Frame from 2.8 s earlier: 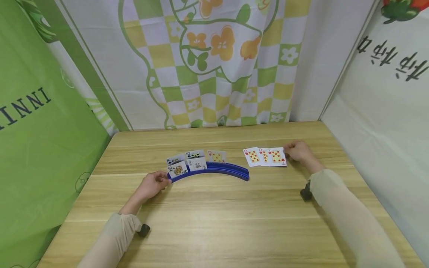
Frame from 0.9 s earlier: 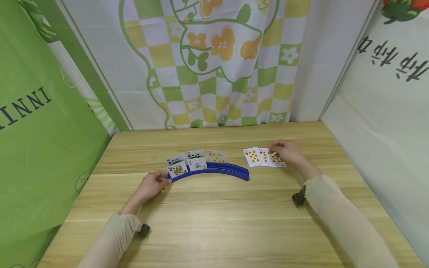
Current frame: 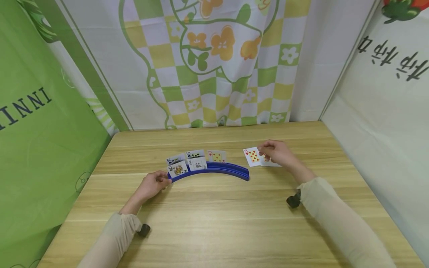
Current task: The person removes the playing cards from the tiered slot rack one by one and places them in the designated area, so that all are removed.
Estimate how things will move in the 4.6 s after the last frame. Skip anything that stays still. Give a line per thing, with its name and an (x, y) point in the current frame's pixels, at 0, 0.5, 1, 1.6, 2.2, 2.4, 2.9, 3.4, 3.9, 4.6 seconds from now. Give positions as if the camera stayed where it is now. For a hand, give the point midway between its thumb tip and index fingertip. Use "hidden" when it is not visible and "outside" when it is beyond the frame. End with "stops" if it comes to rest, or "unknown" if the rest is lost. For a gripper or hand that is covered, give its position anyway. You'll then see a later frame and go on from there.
right hand: (261, 148) (255, 149) (250, 151) (243, 150) (237, 152) (235, 152) (230, 153) (227, 154) (228, 153) (233, 146)

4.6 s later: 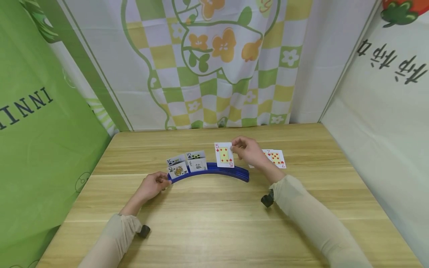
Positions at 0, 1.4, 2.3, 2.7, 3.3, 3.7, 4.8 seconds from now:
five of diamonds playing card: (225, 155) (245, 149) (260, 147) (266, 147) (276, 149) (281, 152) (284, 158)
right hand: (234, 147) (254, 140) (269, 138) (275, 139) (285, 139) (290, 142) (293, 150)

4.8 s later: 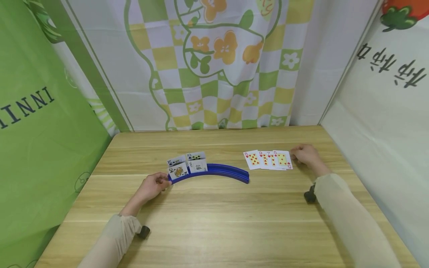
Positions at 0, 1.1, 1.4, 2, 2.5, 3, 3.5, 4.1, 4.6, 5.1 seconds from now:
right hand: (293, 152) (279, 148) (275, 148) (264, 152) (259, 154) (249, 155) (241, 157) (230, 160) (223, 161) (217, 161)

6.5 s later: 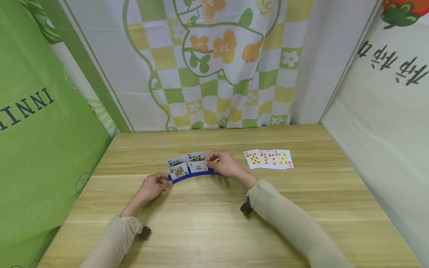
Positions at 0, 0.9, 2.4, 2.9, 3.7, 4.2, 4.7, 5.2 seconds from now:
black and white joker playing card: (199, 167) (205, 166) (227, 167) (237, 165) (256, 164) (260, 167) (259, 172) (260, 176)
right hand: (209, 163) (214, 159) (236, 156) (246, 153) (265, 152) (268, 155) (268, 161) (270, 165)

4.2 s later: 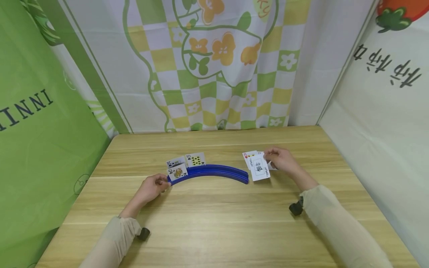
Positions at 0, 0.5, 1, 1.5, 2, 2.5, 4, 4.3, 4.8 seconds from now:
right hand: (266, 156) (266, 162) (268, 166) (266, 163) (259, 160) (249, 157) (223, 155) (218, 154) (212, 154)

